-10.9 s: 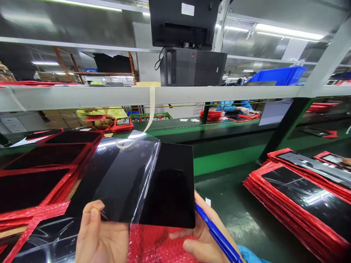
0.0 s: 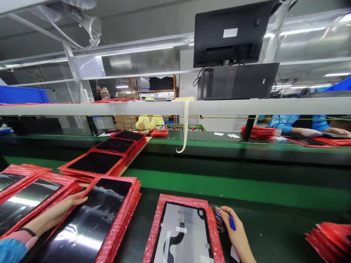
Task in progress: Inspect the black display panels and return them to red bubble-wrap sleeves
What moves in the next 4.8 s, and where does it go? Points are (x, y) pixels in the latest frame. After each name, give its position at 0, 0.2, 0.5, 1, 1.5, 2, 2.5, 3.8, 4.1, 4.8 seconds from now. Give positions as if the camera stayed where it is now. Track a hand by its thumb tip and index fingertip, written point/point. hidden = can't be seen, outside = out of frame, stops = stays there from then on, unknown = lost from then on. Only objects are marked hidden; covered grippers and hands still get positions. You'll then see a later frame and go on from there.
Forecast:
black display panel with clear film: (182, 237) (182, 237) (182, 237) outside outside (181, 261) (207, 234) (186, 192) (190, 192) (190, 201)
blue pen: (231, 221) (232, 220) (261, 234) outside outside outside outside (258, 255) outside (265, 248)
right hand: (219, 211)/(221, 209) (220, 210)/(221, 208) (242, 208)/(236, 212) outside outside outside (268, 245)/(258, 252) (215, 203)/(224, 224) (225, 210)/(215, 215) (215, 199)/(230, 223)

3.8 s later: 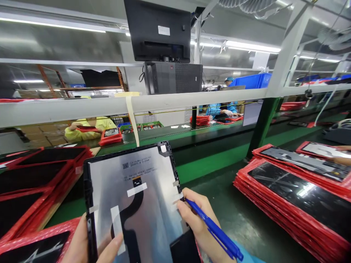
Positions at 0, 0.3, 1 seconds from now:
black display panel with clear film: (140, 208) (141, 210) (145, 218)
blue pen: (213, 228) (224, 230) (216, 218)
right hand: (175, 200)/(186, 215) (183, 203)/(177, 212) (175, 195)/(191, 211)

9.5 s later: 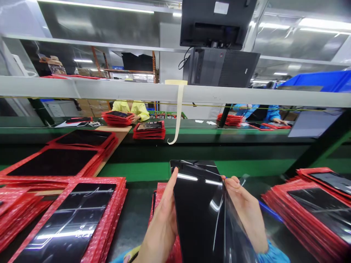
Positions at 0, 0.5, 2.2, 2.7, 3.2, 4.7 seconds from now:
black display panel with clear film: (206, 216) (197, 218) (173, 234) (39, 261) (58, 245) (58, 245)
black display panel with clear film: hidden hidden hidden (181, 244) (181, 244) (184, 226)
blue pen: (266, 208) (231, 200) hidden hidden (251, 262) (277, 251)
red bubble-wrap sleeve: (162, 201) hidden (174, 226) (54, 262) (70, 248) (70, 248)
right hand: (230, 184)/(236, 182) (210, 185)/(218, 174) unknown

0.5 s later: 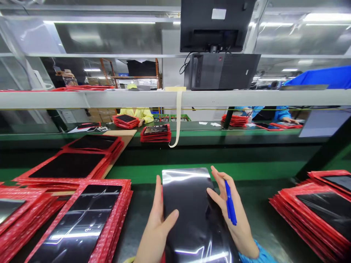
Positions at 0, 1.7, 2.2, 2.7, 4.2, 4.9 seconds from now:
black display panel with clear film: (195, 219) (173, 233) (55, 254) (71, 239) stops
black display panel with clear film: hidden hidden (182, 245) (182, 245) (184, 227) (179, 193)
blue pen: (230, 202) hidden hidden outside (277, 255) (260, 231)
red bubble-wrap sleeve: hidden (173, 227) (67, 257) (81, 242) stops

